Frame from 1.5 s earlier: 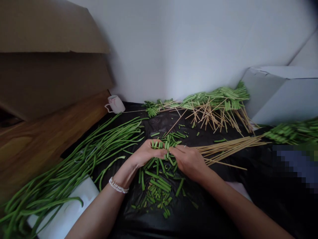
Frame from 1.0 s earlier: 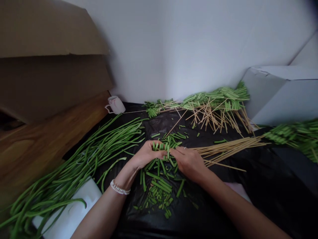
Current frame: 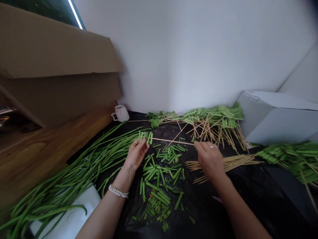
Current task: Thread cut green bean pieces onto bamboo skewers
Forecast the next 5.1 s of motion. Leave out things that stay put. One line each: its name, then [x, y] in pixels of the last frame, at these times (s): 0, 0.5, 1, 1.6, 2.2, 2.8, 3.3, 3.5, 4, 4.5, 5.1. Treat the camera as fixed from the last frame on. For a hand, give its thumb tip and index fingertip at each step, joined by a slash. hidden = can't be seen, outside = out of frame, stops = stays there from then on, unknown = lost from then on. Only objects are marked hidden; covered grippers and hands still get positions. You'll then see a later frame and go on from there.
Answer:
bamboo skewer: hidden hidden hidden hidden [220, 159] [216, 167] [215, 169] [212, 167] [207, 166] [212, 171] [212, 171]
cut green bean piece: hidden hidden hidden hidden hidden hidden hidden [154, 161] [163, 149] [166, 152] [166, 152]
left hand: [145, 139]/[145, 139] [150, 142]/[152, 140] [152, 143]/[154, 141] [155, 144]/[157, 143] [155, 144]/[156, 143] [162, 152]/[162, 158] [152, 159]/[156, 158] [154, 161]/[157, 160] [163, 153]/[163, 149] [166, 156]/[167, 152] [166, 156]/[167, 153]
right hand: [198, 149]/[193, 143] [206, 138]/[202, 141] [212, 138]/[215, 132] [211, 163]/[206, 164] [202, 153]/[200, 156] [183, 161]/[176, 157] [187, 159]/[179, 152] [186, 160]/[178, 153] [184, 162]/[175, 155] stops

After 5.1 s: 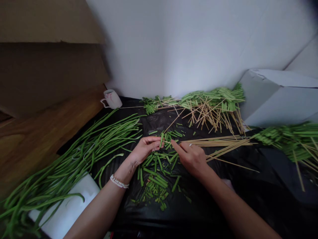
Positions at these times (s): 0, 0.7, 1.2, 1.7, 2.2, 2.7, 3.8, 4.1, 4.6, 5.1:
bamboo skewer: [209, 156] [203, 157] [210, 160] [206, 154] [204, 155] [202, 156] [200, 154] [203, 153] [203, 151] [199, 154]
cut green bean piece: hidden hidden hidden [160, 136] [161, 137] [162, 138] [166, 140] hidden hidden hidden
left hand: [161, 143]/[163, 140] [163, 145]/[164, 142] [164, 146]/[165, 143] [159, 141]/[159, 138] [161, 143]/[160, 140] [161, 144]/[160, 142] [165, 152]/[164, 147] [153, 174]/[154, 168] [159, 162]/[159, 162] [159, 139]/[157, 139]
right hand: [181, 149]/[172, 142] [179, 149]/[173, 145] [178, 150]/[173, 147] [180, 148]/[175, 143] [181, 149]/[174, 147] [180, 149]/[174, 147] [179, 147]/[176, 145] [182, 145]/[178, 142] [184, 144]/[179, 136] [181, 147]/[174, 141]

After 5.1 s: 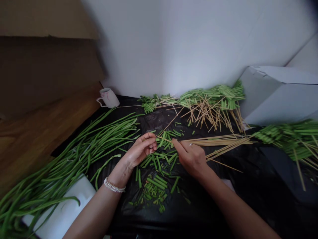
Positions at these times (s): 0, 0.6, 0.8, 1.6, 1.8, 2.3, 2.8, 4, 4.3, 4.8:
cut green bean piece: [150, 152] [150, 145] [162, 138] [166, 141] hidden hidden hidden hidden hidden hidden
cut green bean piece: hidden hidden hidden hidden [151, 142] [155, 133] [153, 132] [155, 134] stops
left hand: [157, 140]/[156, 139] [155, 139]/[155, 135] [161, 142]/[162, 140] [163, 140]/[164, 142] [153, 133]/[157, 137] [153, 137]/[156, 131] [153, 136]/[155, 132] [153, 137]/[153, 132] [154, 137]/[153, 132] [156, 139]/[156, 133]

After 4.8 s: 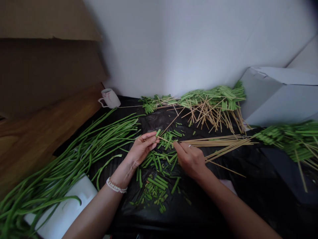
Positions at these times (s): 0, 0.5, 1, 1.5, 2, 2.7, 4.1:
cut green bean piece: [158, 134] [165, 142] hidden hidden hidden hidden hidden
cut green bean piece: hidden hidden hidden [145, 150] [152, 139] [152, 138] [157, 139]
left hand: [157, 139]/[157, 133] [165, 146]/[164, 144] [151, 142]/[147, 147] [146, 151]/[143, 151] [153, 138]/[154, 137] [153, 138]/[154, 136] [158, 139]/[158, 140]

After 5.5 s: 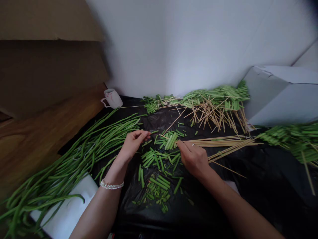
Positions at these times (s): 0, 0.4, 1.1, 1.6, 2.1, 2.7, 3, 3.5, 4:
cut green bean piece: [147, 143] [148, 142] [154, 138] [154, 140] [155, 140] [155, 140] [155, 141] [158, 138] [165, 144]
left hand: [150, 133]/[151, 134] [149, 143]/[149, 142] [156, 137]/[157, 134] [157, 137]/[158, 136] [158, 138]/[158, 136] [157, 138]/[158, 136] [159, 139]/[158, 137] [159, 138]/[159, 138] [164, 143]/[164, 144]
right hand: [183, 147]/[177, 143] [182, 149]/[176, 144] [181, 149]/[175, 145] [181, 149]/[175, 145] [180, 150]/[174, 145] [181, 150]/[174, 146] [180, 151]/[174, 147] [180, 150]/[174, 145] [179, 152]/[173, 148]

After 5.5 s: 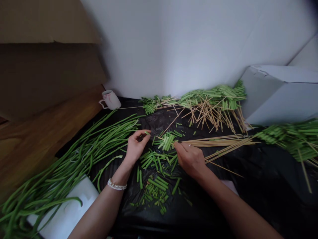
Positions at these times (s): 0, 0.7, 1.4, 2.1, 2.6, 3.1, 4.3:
cut green bean piece: [148, 133] [154, 135] [156, 136] [157, 137] [158, 138] [158, 139] [162, 142]
left hand: [150, 135]/[151, 132] [154, 138]/[156, 135] [156, 140]/[156, 137] [157, 141]/[157, 139] [158, 142]/[158, 140] [159, 143]/[158, 142] [148, 155]/[145, 154]

